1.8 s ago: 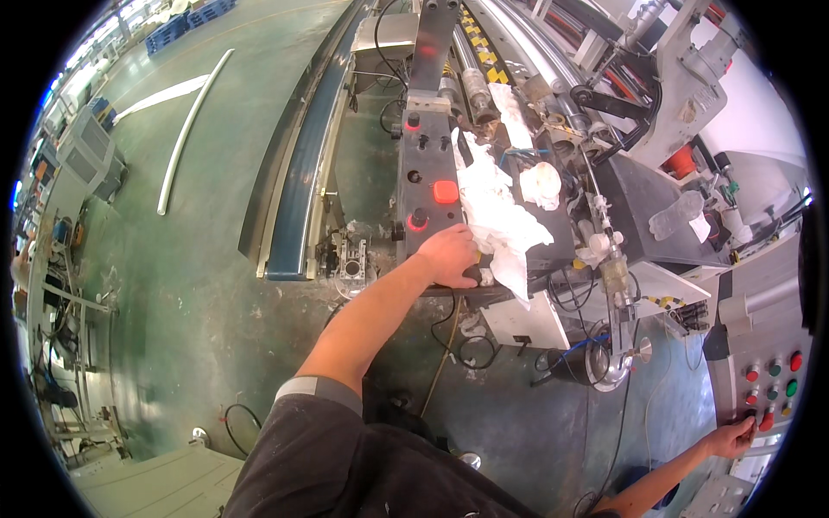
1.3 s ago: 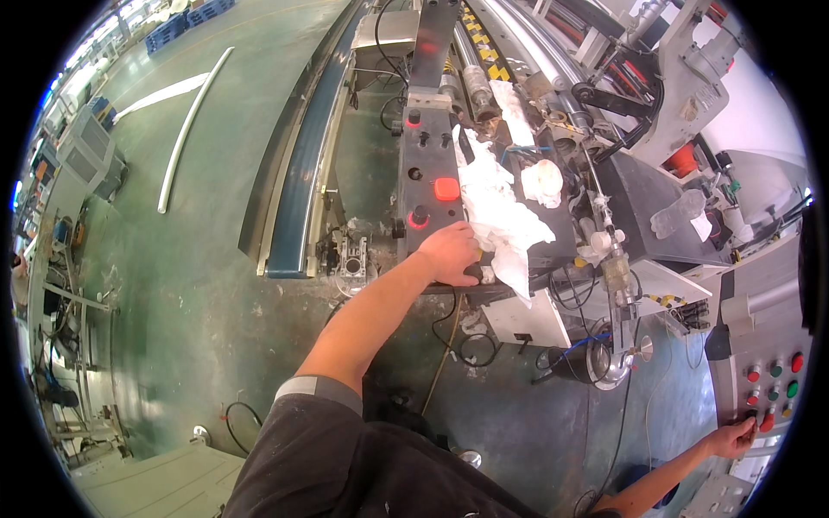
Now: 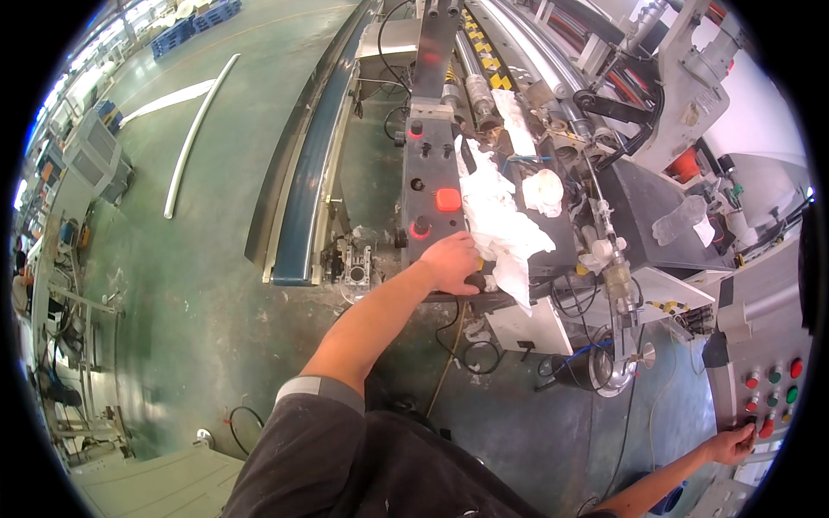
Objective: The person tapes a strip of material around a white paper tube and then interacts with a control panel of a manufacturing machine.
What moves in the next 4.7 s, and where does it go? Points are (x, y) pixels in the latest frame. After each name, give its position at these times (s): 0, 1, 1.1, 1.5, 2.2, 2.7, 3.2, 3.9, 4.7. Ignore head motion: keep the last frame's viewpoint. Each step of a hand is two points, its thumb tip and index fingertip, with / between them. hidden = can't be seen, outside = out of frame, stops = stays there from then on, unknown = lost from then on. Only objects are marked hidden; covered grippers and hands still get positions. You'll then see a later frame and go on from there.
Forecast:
left hand: (476, 291)/(463, 271) (437, 509)/(450, 502) (425, 514)/(432, 507) outside/(428, 511) outside/(414, 515) (356, 386)/(352, 396) (324, 422)/(319, 427) (324, 410)/(321, 415) (307, 398)/(308, 404)
right hand: (752, 428)/(754, 427) (748, 419)/(751, 419) (750, 419)/(753, 419) (752, 418)/(755, 418) (753, 418)/(756, 417) (754, 418)/(756, 418) (752, 416)/(753, 416) (705, 426)/(707, 427) (452, 220)/(471, 195)

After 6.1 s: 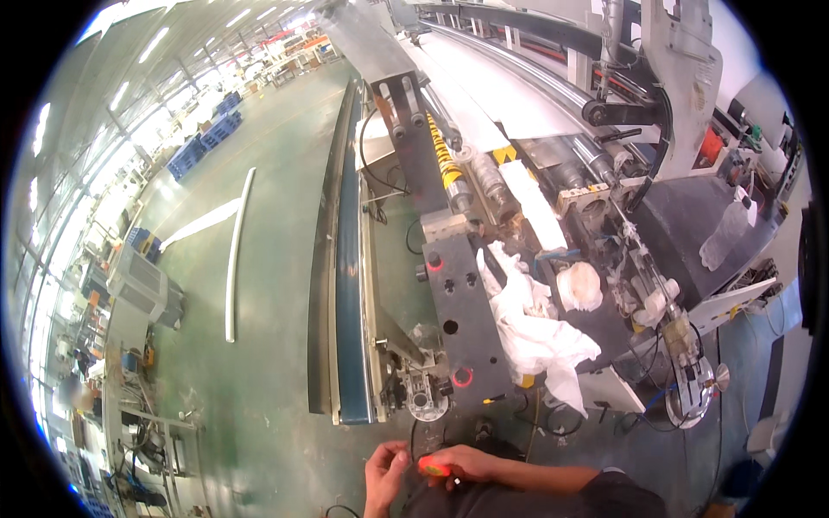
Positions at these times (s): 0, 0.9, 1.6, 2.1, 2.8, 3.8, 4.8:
red tape measure: (434, 467) (429, 468) (445, 453) (440, 462) (436, 460) (453, 456) hidden
long white paper roll: hidden hidden hidden hidden (450, 141) (450, 141) (330, 182)
left hand: (403, 451)/(406, 447) (427, 473)/(422, 465) (365, 474)/(365, 475) (372, 472)/(372, 476) (368, 470)/(368, 475) (390, 467)/(392, 474) (355, 215)/(342, 217)
right hand: (433, 455)/(419, 469) (424, 460)/(411, 465) (435, 460)/(436, 456) (435, 465)/(430, 462) (423, 466)/(428, 464) (439, 463)/(441, 461) (438, 477)/(439, 479)

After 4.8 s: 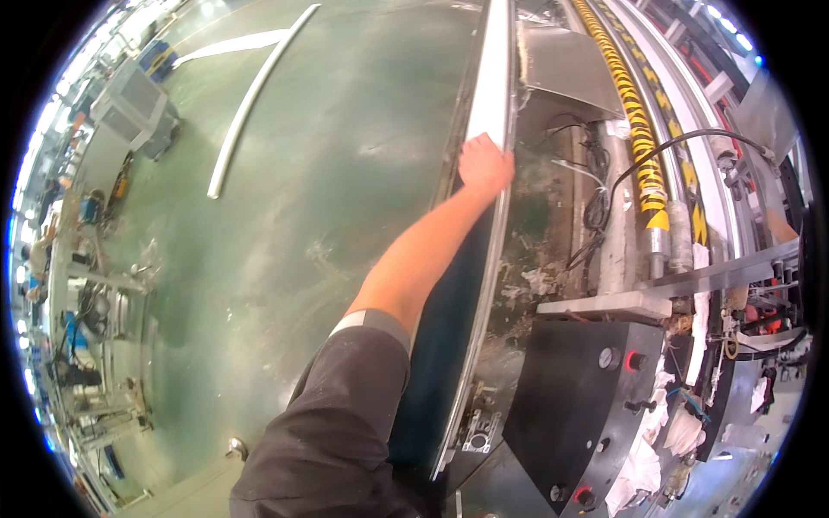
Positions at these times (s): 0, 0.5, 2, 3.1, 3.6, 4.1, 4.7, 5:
red tape measure: hidden hidden outside hidden outside outside outside (429, 517)
long white paper roll: (491, 78) (487, 81) (402, 495) (408, 477) stops
left hand: (508, 153)/(483, 141) (495, 138)/(461, 126) outside (410, 484)/(413, 474) (410, 510)/(415, 504) (419, 517)/(424, 514) (385, 513)/(387, 509) (383, 510)/(383, 505)
right hand: outside/(458, 516) outside outside (414, 493)/(415, 482) outside outside outside (417, 515)/(431, 517)

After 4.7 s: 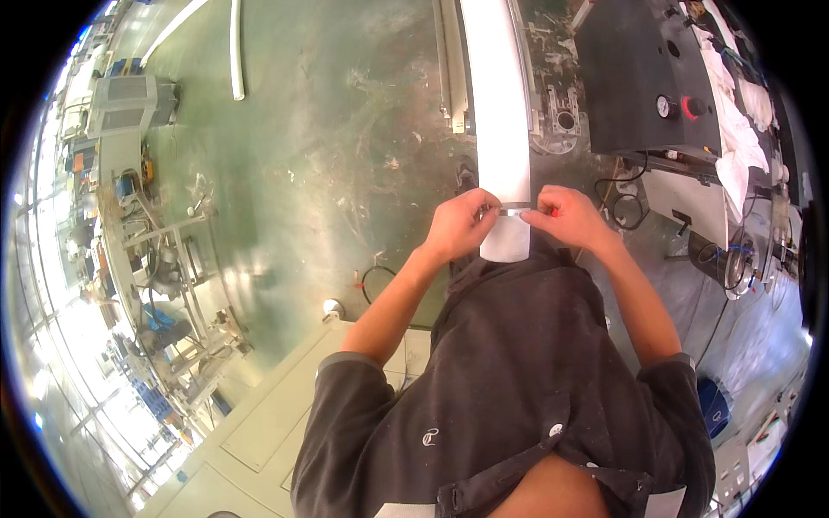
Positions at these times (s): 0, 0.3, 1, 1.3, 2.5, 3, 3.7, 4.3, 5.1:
right hand: (528, 216)/(552, 218) (531, 216)/(548, 221) (533, 212)/(544, 221) (537, 210)/(552, 222) (521, 213)/(535, 220) stops

